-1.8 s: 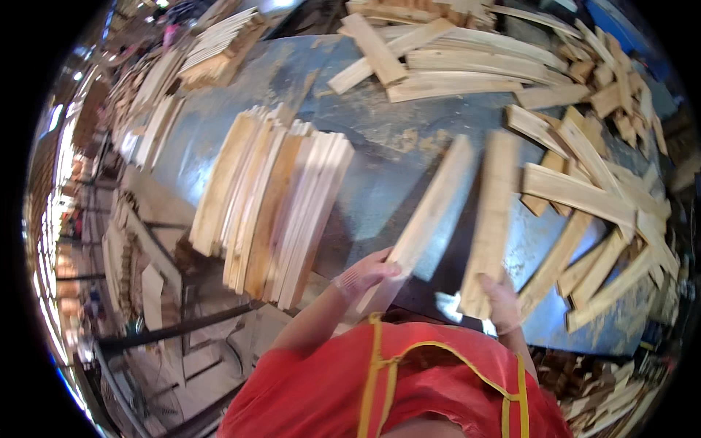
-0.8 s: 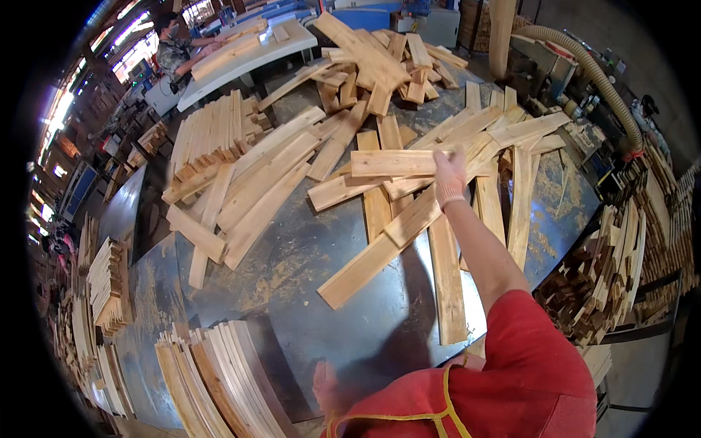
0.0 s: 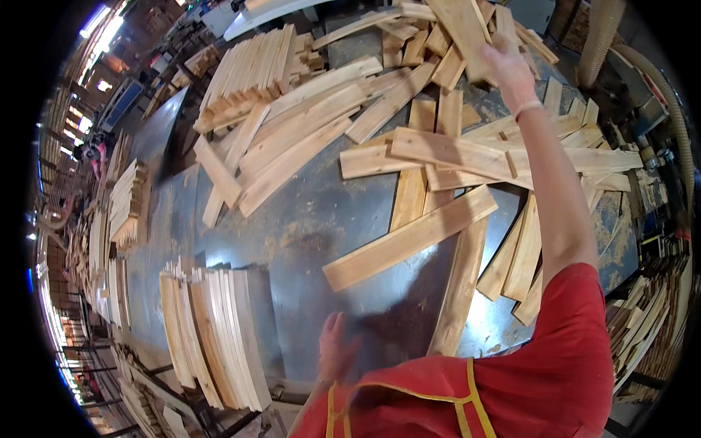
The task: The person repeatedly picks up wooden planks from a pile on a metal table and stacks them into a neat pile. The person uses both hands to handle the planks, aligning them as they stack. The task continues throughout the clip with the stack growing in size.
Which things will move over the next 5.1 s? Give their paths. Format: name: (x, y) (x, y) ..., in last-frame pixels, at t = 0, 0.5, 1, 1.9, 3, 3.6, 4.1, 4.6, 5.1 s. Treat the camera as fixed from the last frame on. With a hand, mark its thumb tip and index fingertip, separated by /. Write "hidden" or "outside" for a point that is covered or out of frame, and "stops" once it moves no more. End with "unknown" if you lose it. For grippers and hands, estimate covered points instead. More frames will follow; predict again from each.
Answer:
tan wooden plank: (411, 238) (351, 237) (279, 309) (252, 343) (252, 343) hidden hidden hidden hidden
tan wooden plank: (461, 279) (461, 279) (461, 279) (396, 292) (269, 324) (253, 343) (260, 352) hidden hidden
pale wooden plank: (575, 162) (575, 162) (575, 162) (426, 210) (271, 324) (261, 345) (268, 352) hidden hidden
wooden plank with dark streak: hidden hidden hidden (570, 180) (570, 180) (441, 238) (382, 268) (453, 20) (475, 21)
pale wooden plank: hidden hidden hidden hidden hidden (579, 170) (579, 170) (579, 170) (453, 262)
left hand: (357, 339)/(340, 315) (360, 340)/(345, 318) (289, 370)/(287, 363) (362, 339)/(347, 317) (304, 363)/(296, 352) (293, 359)/(270, 342) (380, 334)/(383, 328) (357, 357)/(350, 342) (394, 339)/(374, 311)
right hand: (482, 53)/(486, 48) (397, 267)/(392, 244) (407, 285)/(419, 265) (442, 237)/(439, 197) (300, 328)/(305, 316) (465, 215)/(463, 209) (390, 321)/(376, 310) (464, 132)/(468, 120) (437, 277)/(419, 254)

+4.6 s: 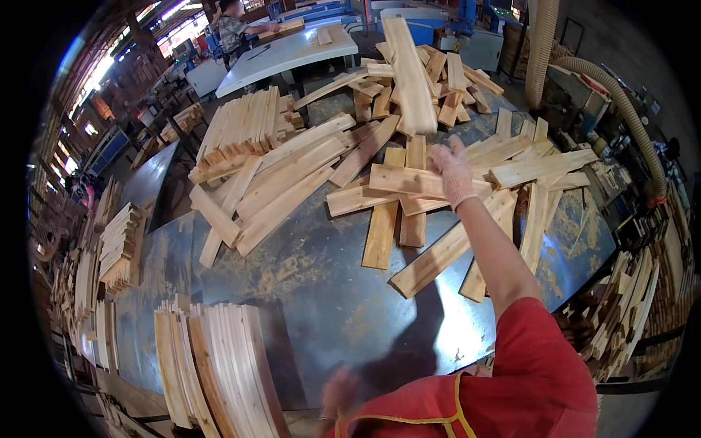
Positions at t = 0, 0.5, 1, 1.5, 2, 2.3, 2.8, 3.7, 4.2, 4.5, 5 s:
wooden plank with dark streak: (410, 74) (427, 72) hidden hidden hidden hidden hidden hidden hidden hidden hidden
pale wooden plank: (451, 245) (440, 267) (417, 299) (308, 338) (269, 363) (263, 372) hidden hidden hidden hidden hidden
pale wooden plank: (544, 168) (544, 168) (503, 181) (417, 303) (281, 354) (272, 373) (284, 353) hidden hidden hidden hidden
tan wooden plank: (425, 184) (425, 184) (425, 184) (425, 184) (425, 184) (425, 184) (416, 228) (331, 328) (278, 380) stops
wide knotty wooden plank: hidden hidden hidden hidden hidden (512, 184) (512, 184) (409, 300) (370, 287) (419, 73) hidden
pale wooden plank: hidden hidden hidden hidden hidden hidden hidden (437, 241) (437, 241) (437, 241) (441, 256)
left hand: (360, 380)/(352, 368) (395, 352)/(372, 327) (391, 366)/(379, 346) (339, 390)/(331, 378) (312, 399)/(285, 384) (285, 403)/(260, 390) (374, 355)/(353, 325) (334, 395)/(321, 381) (323, 406)/(302, 392) (372, 387)/(359, 366) (407, 348)/(386, 318)
right hand: (427, 160)/(429, 151) (424, 289)/(405, 269) (481, 208)/(471, 176) (424, 298)/(418, 259) (301, 347)/(299, 337) (342, 305)/(341, 275) (424, 246)/(420, 222) (423, 283)/(420, 276) (389, 295)/(387, 283) (442, 203)/(448, 177) (430, 253)/(418, 229)

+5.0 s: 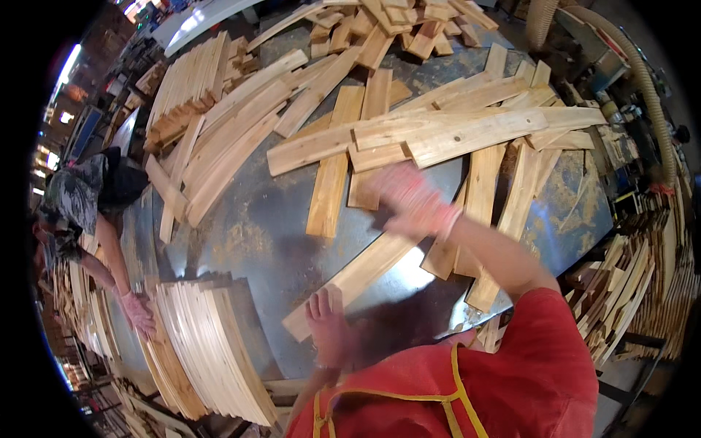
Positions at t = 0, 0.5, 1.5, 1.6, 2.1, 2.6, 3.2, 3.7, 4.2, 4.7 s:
pale wooden plank: (359, 274) (275, 331) (235, 355) (235, 355) hidden hidden hidden hidden hidden hidden
pale knotty wooden plank: (478, 136) (392, 199) (247, 347) (246, 355) (245, 350) (245, 350) hidden hidden hidden hidden
pale wooden plank: hidden (541, 140) (450, 209) (444, 215) (415, 281) (279, 317) (245, 353) (245, 353) hidden hidden
yellowish wooden plank: (512, 219) (512, 219) (512, 219) (512, 219) (509, 237) (384, 292) (260, 330) (258, 347) (258, 347) hidden
pale wooden plank: hidden hidden (541, 213) (541, 213) (541, 213) (541, 213) (541, 213) (361, 316) (309, 337) (193, 434)
pale wooden plank: hidden hidden hidden hidden (459, 175) (459, 175) (459, 175) (429, 198) (372, 217) (292, 332)
left hand: (361, 323)/(337, 290) (316, 343)/(330, 330) (273, 360)/(248, 349) (291, 354)/(266, 338) (381, 334)/(370, 300) (319, 361)/(311, 347) (279, 376)/(259, 367) (357, 344)/(335, 316) (344, 360)/(323, 338) (280, 383)/(260, 379)
right hand: (388, 220)/(373, 191) (396, 202)/(399, 193) (388, 248)/(374, 212) (432, 245)/(409, 214) (523, 214)/(531, 213) (390, 296)/(395, 276) (277, 350)/(270, 330) (384, 270)/(360, 249) (408, 235)/(399, 228) (302, 319)/(310, 311)

